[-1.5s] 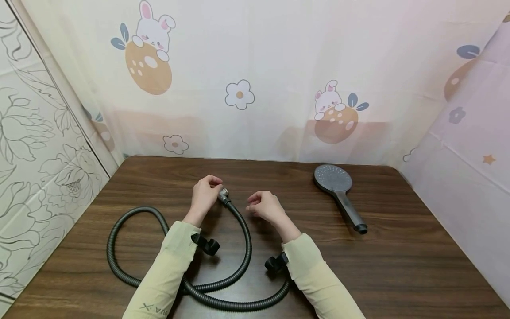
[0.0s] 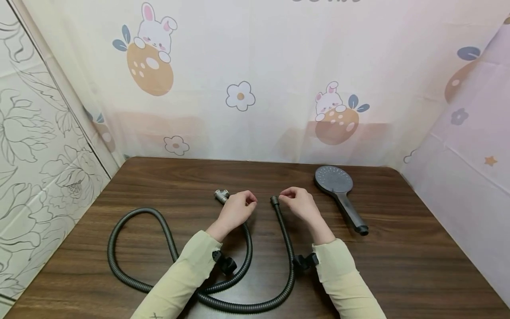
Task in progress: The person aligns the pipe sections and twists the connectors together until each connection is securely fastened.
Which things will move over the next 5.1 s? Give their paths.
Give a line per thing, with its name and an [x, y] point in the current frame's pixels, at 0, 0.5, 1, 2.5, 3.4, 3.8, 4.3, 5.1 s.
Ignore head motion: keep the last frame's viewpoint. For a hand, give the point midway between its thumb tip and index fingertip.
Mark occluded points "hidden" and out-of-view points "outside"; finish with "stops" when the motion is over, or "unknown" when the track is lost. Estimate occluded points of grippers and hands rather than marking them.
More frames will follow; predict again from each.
left hand: [264, 203] [272, 207] [275, 209] [283, 202] [282, 204] [282, 204] [283, 206] [287, 203]
right hand: [288, 196] [298, 197] [305, 197] [349, 184] [362, 198] [359, 204] [349, 204] [337, 202]

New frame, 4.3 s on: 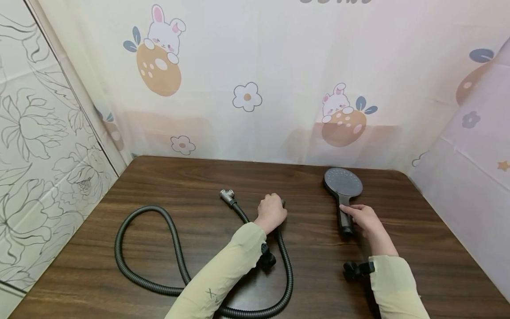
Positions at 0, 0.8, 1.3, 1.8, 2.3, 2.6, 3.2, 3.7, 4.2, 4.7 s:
gray handheld shower head: [343, 197] [339, 194] [338, 193] [337, 193] [336, 190] [335, 184] [336, 173] [338, 170] [335, 168] [335, 167]
left hand: [288, 207] [292, 205] [298, 203] [297, 205] [297, 202] [299, 205] stops
right hand: [355, 207] [343, 204] [338, 200] [336, 201] [332, 200] [334, 196] [329, 185] [328, 182] stops

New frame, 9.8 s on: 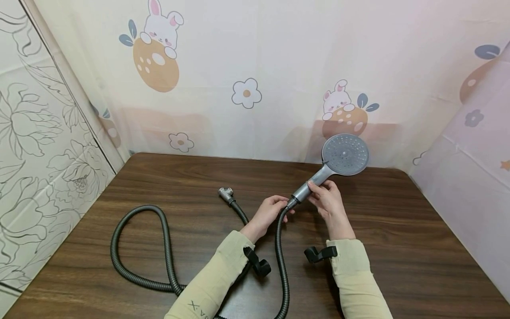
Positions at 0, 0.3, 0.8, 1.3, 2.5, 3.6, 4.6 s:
gray handheld shower head: [331, 167] [332, 167] [331, 167] [331, 167] [330, 165] [328, 165] [317, 174]

